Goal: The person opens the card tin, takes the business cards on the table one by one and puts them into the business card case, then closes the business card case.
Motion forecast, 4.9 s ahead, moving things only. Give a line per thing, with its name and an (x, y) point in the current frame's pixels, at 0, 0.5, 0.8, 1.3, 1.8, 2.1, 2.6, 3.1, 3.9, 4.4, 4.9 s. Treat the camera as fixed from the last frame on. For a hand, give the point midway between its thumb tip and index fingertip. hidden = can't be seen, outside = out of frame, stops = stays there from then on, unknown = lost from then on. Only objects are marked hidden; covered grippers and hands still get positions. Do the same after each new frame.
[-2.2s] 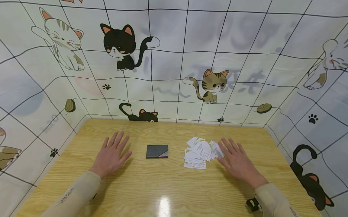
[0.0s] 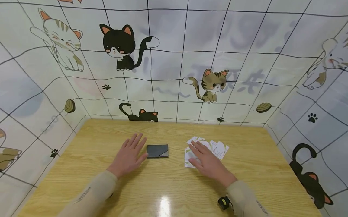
left hand: (148, 147) (154, 150) (154, 151) (152, 152) (152, 152) (153, 152) (152, 152) (151, 149) (149, 140) (149, 136) (149, 136)
right hand: (192, 153) (179, 157) (175, 160) (170, 157) (170, 157) (170, 157) (169, 156) (170, 156) (169, 157) (170, 157) (177, 157)

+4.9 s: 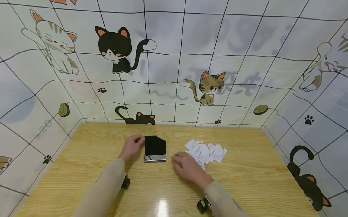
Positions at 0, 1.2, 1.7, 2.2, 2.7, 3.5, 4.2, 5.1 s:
white business card: (201, 153) (201, 153) (201, 153) (200, 152) (201, 152) (206, 155) (193, 151) (174, 148)
right hand: (175, 161) (195, 151) (206, 150) (207, 152) (208, 150) (213, 145) (202, 143) (183, 143)

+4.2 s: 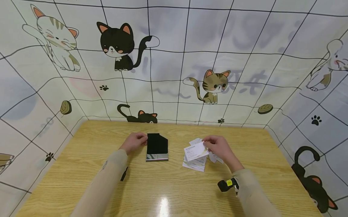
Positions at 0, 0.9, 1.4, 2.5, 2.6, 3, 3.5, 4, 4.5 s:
white business card: (196, 151) (176, 148) (167, 147) (158, 146) (158, 146) (157, 148) (157, 150) stops
right hand: (205, 143) (186, 142) (177, 141) (168, 142) (168, 142) (168, 144) (168, 146) (168, 150) (169, 149)

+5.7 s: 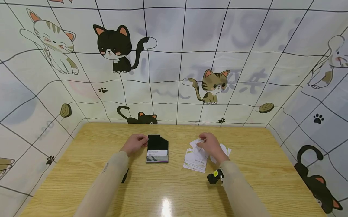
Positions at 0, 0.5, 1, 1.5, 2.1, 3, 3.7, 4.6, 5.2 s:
white business card: (200, 151) (201, 150) (201, 150) (201, 150) (202, 149) (190, 143) (173, 146) (161, 148) (157, 148)
right hand: (200, 141) (204, 144) (204, 145) (204, 145) (207, 141) (198, 136) (181, 140) (171, 143) (168, 144)

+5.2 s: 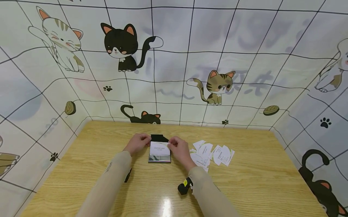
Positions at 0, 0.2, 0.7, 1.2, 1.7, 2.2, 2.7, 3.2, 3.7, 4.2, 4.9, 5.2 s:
white business card: (205, 150) (205, 150) (205, 150) (205, 150) (205, 150) (205, 150) (205, 150) (205, 152) (205, 151) (206, 149) (198, 146) (191, 146)
right hand: (171, 144) (170, 145) (170, 149) (170, 151) (171, 151) (185, 144) (202, 143) (206, 146) (208, 145) (211, 139) (204, 136) (199, 138)

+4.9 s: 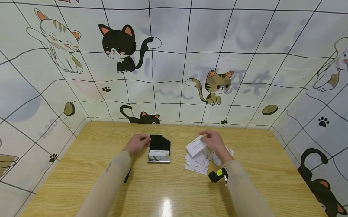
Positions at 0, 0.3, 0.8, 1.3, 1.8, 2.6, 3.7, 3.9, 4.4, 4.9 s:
white business card: (196, 146) (190, 146) (180, 146) (169, 146) (163, 148) (159, 149) (159, 153) stops
right hand: (203, 136) (198, 138) (189, 141) (179, 142) (173, 143) (170, 145) (169, 152) (169, 152) (175, 147) (192, 142)

